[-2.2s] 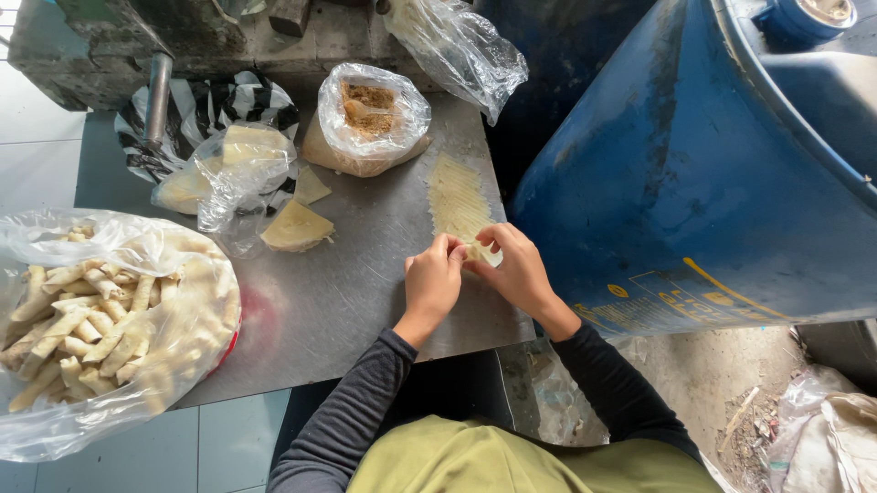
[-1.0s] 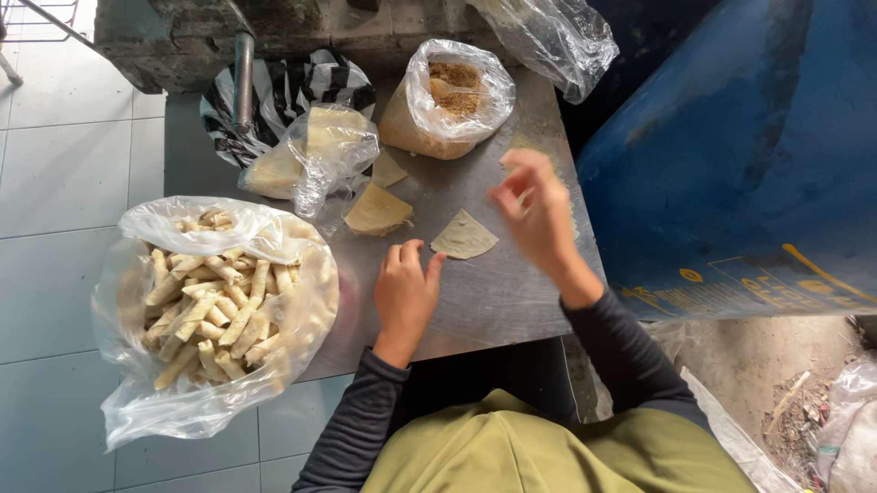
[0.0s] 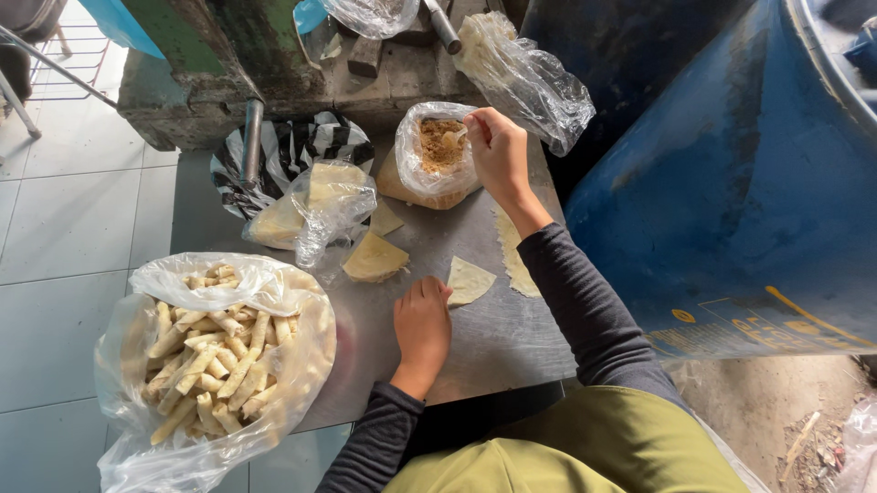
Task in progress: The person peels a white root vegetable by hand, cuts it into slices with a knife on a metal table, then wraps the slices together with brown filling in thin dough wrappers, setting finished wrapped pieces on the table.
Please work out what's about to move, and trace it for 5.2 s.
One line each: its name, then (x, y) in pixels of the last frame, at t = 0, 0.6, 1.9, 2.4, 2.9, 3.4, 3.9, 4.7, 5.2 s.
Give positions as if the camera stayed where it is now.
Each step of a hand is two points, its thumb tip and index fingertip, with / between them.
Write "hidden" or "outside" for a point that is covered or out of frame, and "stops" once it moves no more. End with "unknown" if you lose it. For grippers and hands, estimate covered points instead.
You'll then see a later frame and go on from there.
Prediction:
small clear plastic spoon: (454, 137) (453, 144) (474, 290) (486, 285) (435, 157) stops
left hand: (449, 289)/(439, 290) (443, 289)/(435, 285) (442, 289)/(435, 279) (442, 288)/(443, 280) (449, 292)/(446, 287) (461, 301)/(454, 293) (454, 307)/(453, 301) (449, 297)/(446, 295) (455, 295)/(450, 290)
right hand: (468, 117)/(469, 119) (478, 128)/(468, 134) (508, 292)/(496, 289) (527, 285)/(517, 282) (463, 191)/(454, 155) (482, 292)/(485, 286) (465, 309)/(456, 296) (464, 297)/(468, 293) (467, 290)/(469, 284)

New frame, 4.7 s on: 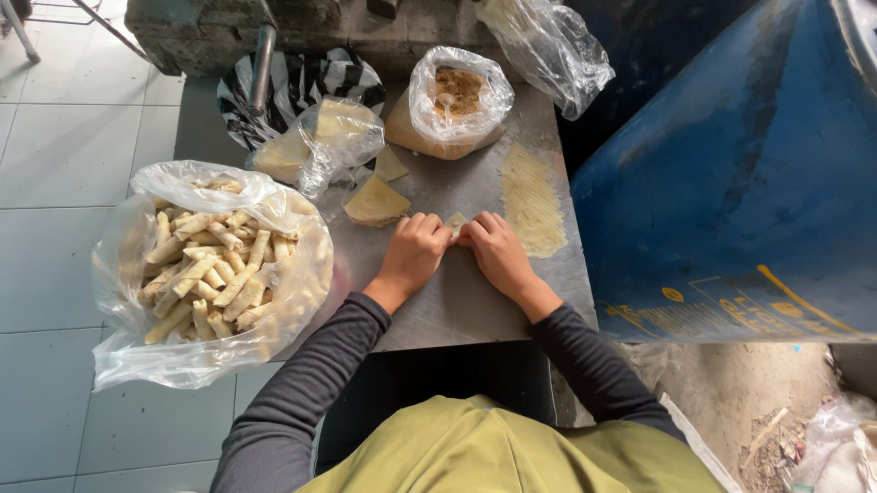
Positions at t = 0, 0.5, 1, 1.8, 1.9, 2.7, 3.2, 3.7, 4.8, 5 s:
triangular dough wrapper: (456, 229) (457, 227) (457, 224) (448, 209) (435, 200) hidden hidden hidden hidden hidden
triangular dough wrapper: hidden hidden hidden hidden hidden (536, 230) (535, 233) (561, 220) (470, 225) (470, 226)
left hand: (448, 241)/(445, 239) (454, 240)/(450, 235) (452, 232)/(447, 227) (457, 214)/(446, 204) (437, 210)/(425, 203) (512, 241)/(519, 232) (523, 243)/(524, 232) (529, 236)/(526, 235) (451, 223)/(446, 212) (451, 222)/(446, 211)
right hand: (463, 242)/(467, 238) (466, 237)/(469, 231) (468, 229)/(469, 225) (509, 206)/(516, 204) (518, 231)/(523, 227) (532, 244)/(533, 240) (545, 232)/(548, 232) (583, 201)/(580, 199) (446, 125)/(444, 105) (456, 94)/(460, 82)

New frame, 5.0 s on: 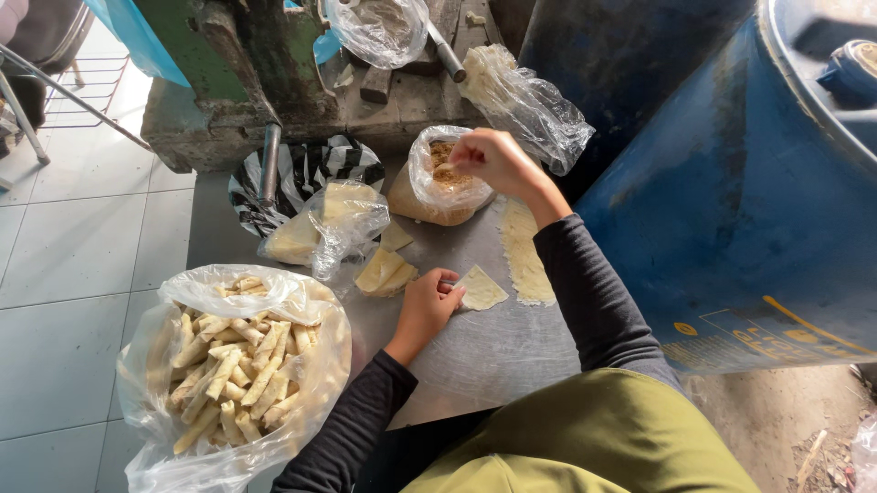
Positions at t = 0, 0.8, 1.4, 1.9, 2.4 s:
small clear plastic spoon: (447, 166) (470, 164) (495, 274) (489, 298) (498, 304)
right hand: (454, 173)/(456, 162) (494, 141)/(485, 149) (535, 263)/(524, 267) (519, 312)/(509, 304) (526, 335)/(519, 326)

